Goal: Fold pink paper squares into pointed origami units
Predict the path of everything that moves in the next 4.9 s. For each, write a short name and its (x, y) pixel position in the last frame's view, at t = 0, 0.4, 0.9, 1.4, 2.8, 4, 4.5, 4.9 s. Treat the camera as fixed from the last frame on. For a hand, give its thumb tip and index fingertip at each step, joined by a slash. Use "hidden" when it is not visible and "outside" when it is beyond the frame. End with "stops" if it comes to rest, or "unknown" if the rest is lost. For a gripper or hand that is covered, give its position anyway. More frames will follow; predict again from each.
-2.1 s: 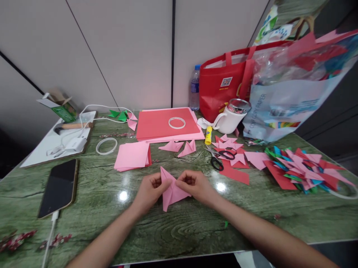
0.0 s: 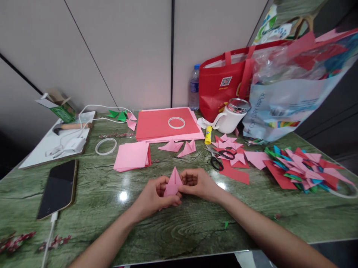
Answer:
left hand: (182, 200)/(177, 189) (181, 193)/(178, 190) (183, 195)/(178, 191) (181, 196)/(181, 188) (175, 189)/(171, 166) (176, 188)/(176, 181) (177, 188)/(180, 183) (180, 189)/(179, 184)
right hand: (177, 191)/(179, 184) (177, 194)/(182, 190) (177, 192)/(184, 189) (181, 184)/(178, 182) (178, 190)/(174, 180) (182, 186)/(176, 181) (178, 185)/(178, 179) (178, 185)/(180, 183)

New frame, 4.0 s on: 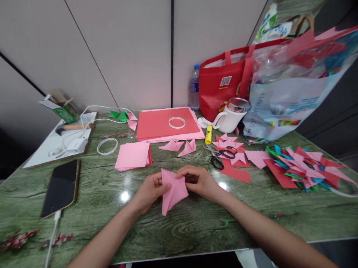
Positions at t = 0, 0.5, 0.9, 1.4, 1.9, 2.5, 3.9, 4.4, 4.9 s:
pink folded origami unit: (173, 190) (171, 189) (172, 191) (171, 191) (172, 187) (171, 188) (170, 184) (174, 185) (175, 182)
right hand: (182, 185)/(176, 180) (178, 183)/(178, 178) (178, 184)/(180, 182) (180, 186)/(174, 185) (182, 183)/(175, 181) (177, 180)/(181, 190) (176, 183)/(179, 193) (177, 186)/(182, 193) (180, 183)/(182, 190)

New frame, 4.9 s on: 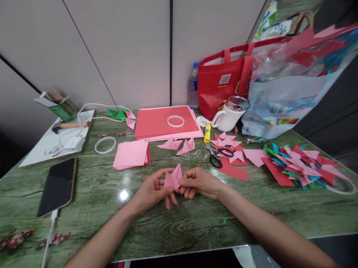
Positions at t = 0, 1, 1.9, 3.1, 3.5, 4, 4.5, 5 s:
pink folded origami unit: (173, 180) (173, 184) (172, 188) (176, 183) (171, 189) (172, 187) (174, 185) (175, 183)
left hand: (177, 188)/(177, 172) (175, 180)/(174, 192) (175, 182)/(176, 194) (175, 184)/(177, 186) (174, 179)/(174, 188) (177, 181)/(175, 196) (179, 185)/(174, 195) (181, 190)/(179, 195)
right hand: (178, 181)/(181, 189) (176, 183)/(177, 190) (177, 185)/(180, 189) (174, 188)/(176, 186) (175, 190)/(176, 184) (176, 192)/(177, 187) (176, 191)/(177, 189) (175, 181)/(179, 182)

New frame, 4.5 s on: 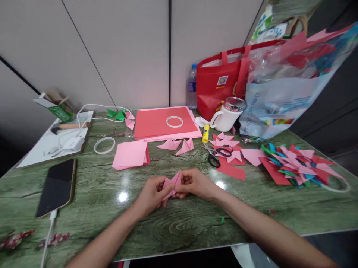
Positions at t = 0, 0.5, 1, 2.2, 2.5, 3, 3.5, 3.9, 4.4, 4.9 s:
pink folded origami unit: (173, 185) (173, 183) (173, 182) (172, 187) (170, 197) (170, 203) (169, 203) (166, 187) (164, 187) (174, 149)
left hand: (178, 184)/(173, 194) (180, 189)/(177, 195) (179, 186)/(177, 192) (178, 181)/(179, 189) (180, 186)/(182, 199) (183, 191)/(184, 208) (183, 190)/(184, 204) (176, 177)/(175, 191) (171, 174)/(171, 172) (140, 164)/(138, 158)
right hand: (174, 190)/(176, 189) (174, 181)/(178, 181) (177, 176)/(178, 175) (175, 177)/(173, 175) (173, 181)/(175, 184) (171, 185)/(177, 189) (173, 180)/(179, 188) (170, 184)/(176, 187) (170, 182)/(175, 180) (184, 160)/(183, 153)

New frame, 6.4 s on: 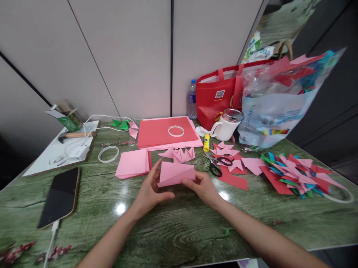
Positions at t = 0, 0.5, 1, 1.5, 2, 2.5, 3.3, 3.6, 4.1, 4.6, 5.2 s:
pink paper square: (176, 174) (173, 183) (174, 185) (175, 185) (175, 187) (174, 187) (175, 187) (174, 186) (179, 178) stops
left hand: (176, 193)/(165, 160) (171, 184)/(167, 172) (171, 184)/(167, 176) (171, 184)/(167, 175) (166, 182)/(164, 177) (84, 179)/(60, 188) unknown
right hand: (181, 181)/(181, 181) (180, 184)/(179, 173) (179, 184)/(177, 176) (180, 183)/(178, 177) (180, 183)/(177, 179) (180, 183)/(177, 179) (180, 183)/(177, 180) (181, 182)/(178, 178) (186, 174)/(183, 171) (180, 184)/(181, 172) (180, 183)/(182, 172)

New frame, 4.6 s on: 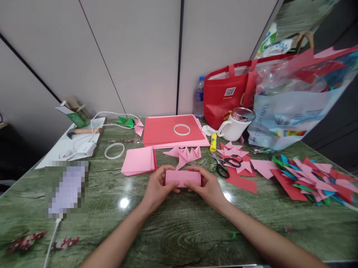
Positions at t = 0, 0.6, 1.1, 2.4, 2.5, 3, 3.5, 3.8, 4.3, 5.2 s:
pink paper square: (183, 179) (184, 178) (184, 178) (184, 179) (184, 178) (184, 181) (185, 182) (185, 183) (187, 182) (186, 171)
left hand: (181, 183)/(175, 170) (181, 181)/(176, 169) (180, 181)/(175, 168) (179, 181)/(181, 173) (179, 181)/(181, 174) (180, 182)/(182, 175) (183, 187)/(181, 166) (185, 190)/(188, 177) (185, 188)/(187, 176) (188, 178)/(188, 164)
right hand: (185, 183)/(186, 171) (186, 182)/(187, 171) (186, 182)/(187, 170) (186, 182)/(190, 171) (186, 182)/(190, 171) (188, 178)/(189, 175) (189, 178)/(189, 177) (188, 178)/(189, 178) (189, 178)/(190, 178) (185, 179)/(188, 174)

